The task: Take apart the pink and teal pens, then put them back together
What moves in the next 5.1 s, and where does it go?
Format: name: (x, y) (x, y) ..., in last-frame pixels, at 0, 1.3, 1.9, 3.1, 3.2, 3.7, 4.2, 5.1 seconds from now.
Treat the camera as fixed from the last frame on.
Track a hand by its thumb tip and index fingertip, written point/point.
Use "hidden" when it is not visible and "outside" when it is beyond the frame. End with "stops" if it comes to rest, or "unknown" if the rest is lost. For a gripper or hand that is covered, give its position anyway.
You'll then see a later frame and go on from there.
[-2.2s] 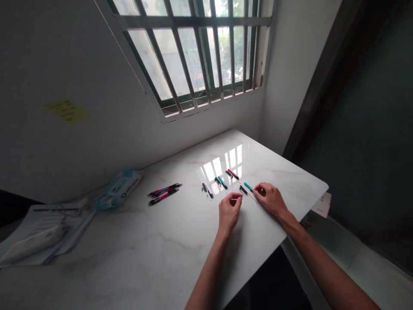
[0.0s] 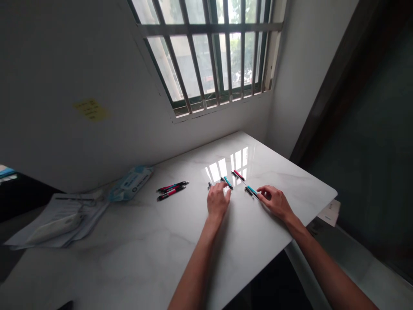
pink pen barrel: (170, 193) (211, 223) (211, 225) (196, 219) (197, 219) (197, 223) (193, 221) (194, 222)
black pen grip: hidden (218, 216) (219, 219) (200, 207) (202, 208) (200, 208) (197, 208) (196, 208)
left hand: (229, 190)/(229, 187) (217, 221)/(221, 214) (219, 222)/(221, 222) (201, 213)/(204, 206) (204, 214)/(206, 212) (205, 216)/(210, 220) (200, 215)/(203, 213) (201, 216)/(203, 213)
right hand: (259, 193)/(257, 193) (223, 204)/(237, 216) (217, 210)/(228, 221) (231, 200)/(229, 197) (222, 206)/(224, 203) (200, 212)/(210, 216) (194, 214)/(192, 200) (191, 217)/(189, 203)

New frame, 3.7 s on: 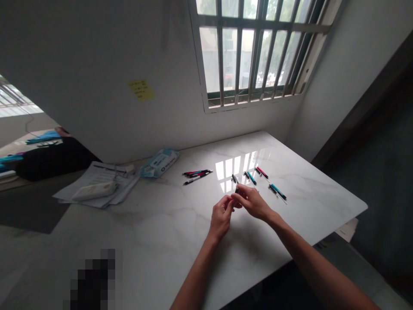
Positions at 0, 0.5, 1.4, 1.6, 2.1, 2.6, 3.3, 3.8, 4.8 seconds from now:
pink pen barrel: (230, 203) (226, 200) (226, 202) (226, 202) (226, 202) (227, 203) (231, 203) (231, 204) (221, 203)
black pen grip: (231, 191) (229, 190) (228, 190) (228, 191) (228, 190) (248, 164) (261, 190) stops
thin pen refill: hidden hidden hidden hidden hidden (230, 191) (233, 193) (236, 196) (265, 187)
left hand: (237, 199)/(239, 204) (231, 197)/(231, 197) (232, 198)/(232, 196) (231, 197)/(230, 196) (232, 198)/(231, 196) (233, 198)/(232, 197) (236, 200)/(235, 199) (240, 202)/(239, 200) (232, 199)/(230, 200)
right hand: (232, 195)/(240, 200) (227, 195)/(225, 183) (224, 197)/(221, 184) (226, 197)/(222, 183) (227, 196)/(224, 183) (247, 170)/(247, 158) (263, 194)/(259, 188) (235, 198)/(235, 199) (267, 191)/(266, 193)

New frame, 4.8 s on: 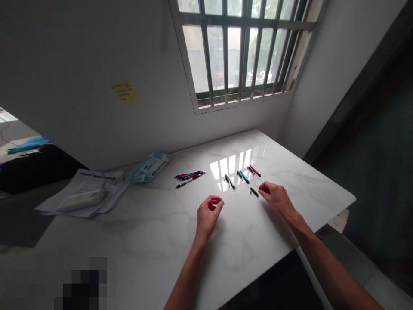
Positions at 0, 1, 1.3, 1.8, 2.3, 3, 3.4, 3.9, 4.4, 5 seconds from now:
pink pen barrel: (212, 206) (245, 198) (248, 195) (239, 194) (228, 194) (230, 198) (231, 201) (234, 199) stops
thin pen refill: (257, 186) (260, 197) (260, 199) (263, 201) stops
left hand: (224, 201)/(222, 202) (249, 199)/(248, 199) (252, 194)/(251, 196) (241, 191)/(243, 189) (234, 191)/(237, 189) (227, 185)/(232, 183) (234, 184)/(235, 181) (236, 185)/(234, 185) stops
right hand: (259, 191)/(259, 192) (265, 200)/(260, 198) (263, 200)/(259, 199) (269, 191)/(267, 190) (272, 189)/(267, 187) (272, 190)/(268, 187) (251, 198)/(249, 198) (268, 192)/(266, 194) (272, 190)/(269, 191) (271, 189)/(266, 187)

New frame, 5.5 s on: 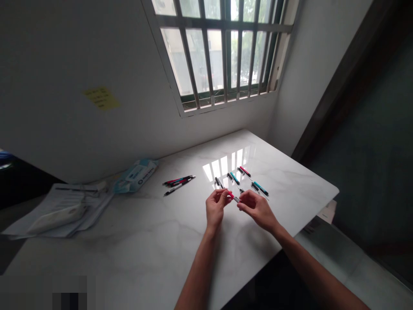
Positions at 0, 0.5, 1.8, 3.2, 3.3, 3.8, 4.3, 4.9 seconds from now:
pink pen barrel: (233, 197) (247, 193) (253, 198) stops
gray pen barrel: (173, 189) (173, 189) (173, 189) (173, 189) (173, 189) (173, 189) (173, 189) (181, 199)
left hand: (228, 191)/(227, 191) (245, 199)/(241, 200) (233, 199)/(232, 191) (245, 205)/(253, 189) (246, 204)/(254, 188) (242, 199)/(244, 195) (239, 196)/(242, 196) (184, 185)/(183, 181)
right hand: (237, 205)/(240, 201) (253, 185)/(251, 184) (260, 203)/(254, 200) (269, 199)/(265, 198) stops

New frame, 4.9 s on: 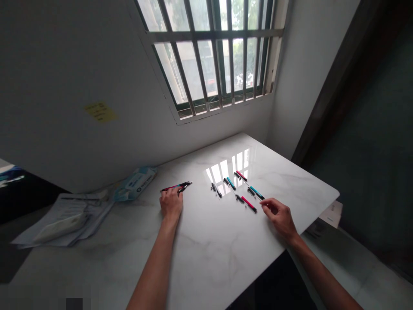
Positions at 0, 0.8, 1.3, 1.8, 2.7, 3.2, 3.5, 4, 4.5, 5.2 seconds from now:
gray pen barrel: (177, 206) (189, 226) (193, 227) (193, 240) (193, 225) (193, 228) (192, 225) (191, 229) stops
black pen grip: hidden (195, 219) (196, 219) (199, 223) (199, 211) (198, 212) (197, 213) (193, 216) stops
left hand: (181, 192)/(181, 188) (197, 221)/(199, 218) (197, 217)/(200, 218) (201, 220)/(205, 224) (199, 220)/(200, 215) (202, 221)/(202, 227) (199, 221)/(199, 225) (200, 222)/(199, 220) stops
right hand: (263, 206)/(260, 204) (198, 214)/(211, 223) (195, 211)/(204, 218) (200, 215)/(201, 212) (215, 206)/(222, 209) (195, 214)/(209, 222) (193, 219)/(200, 217) (193, 221)/(192, 208) (190, 222)/(188, 206) (192, 221)/(188, 206)

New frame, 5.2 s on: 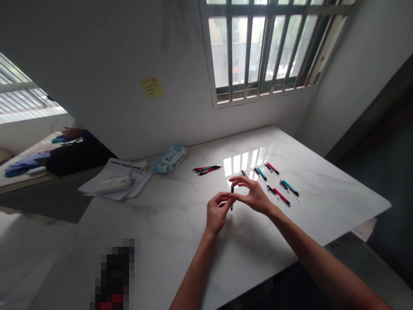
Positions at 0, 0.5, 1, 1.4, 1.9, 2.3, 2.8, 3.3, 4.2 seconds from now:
gray pen barrel: (232, 201) (232, 202) (230, 200) (233, 199) (235, 201) (235, 201) (236, 204) (222, 199) (239, 201)
black pen grip: (232, 189) (233, 188) (230, 186) (243, 162) (259, 188) (258, 191) stops
thin pen refill: hidden hidden hidden (232, 188) (235, 190) (235, 189) (241, 193) (236, 200) (266, 201)
left hand: (237, 198)/(234, 197) (236, 198)/(234, 197) (235, 197)/(233, 195) (236, 197)/(235, 195) (238, 198)/(236, 196) (238, 198)/(236, 196) (241, 201)/(240, 199) (235, 196)/(233, 195) (241, 203)/(246, 202)
right hand: (232, 195)/(228, 181) (233, 193)/(229, 182) (230, 193)/(225, 181) (244, 168)/(244, 158) (260, 193)/(256, 186) (257, 191)/(255, 185) (243, 190)/(242, 190) (237, 202)/(236, 202) (266, 196)/(263, 195)

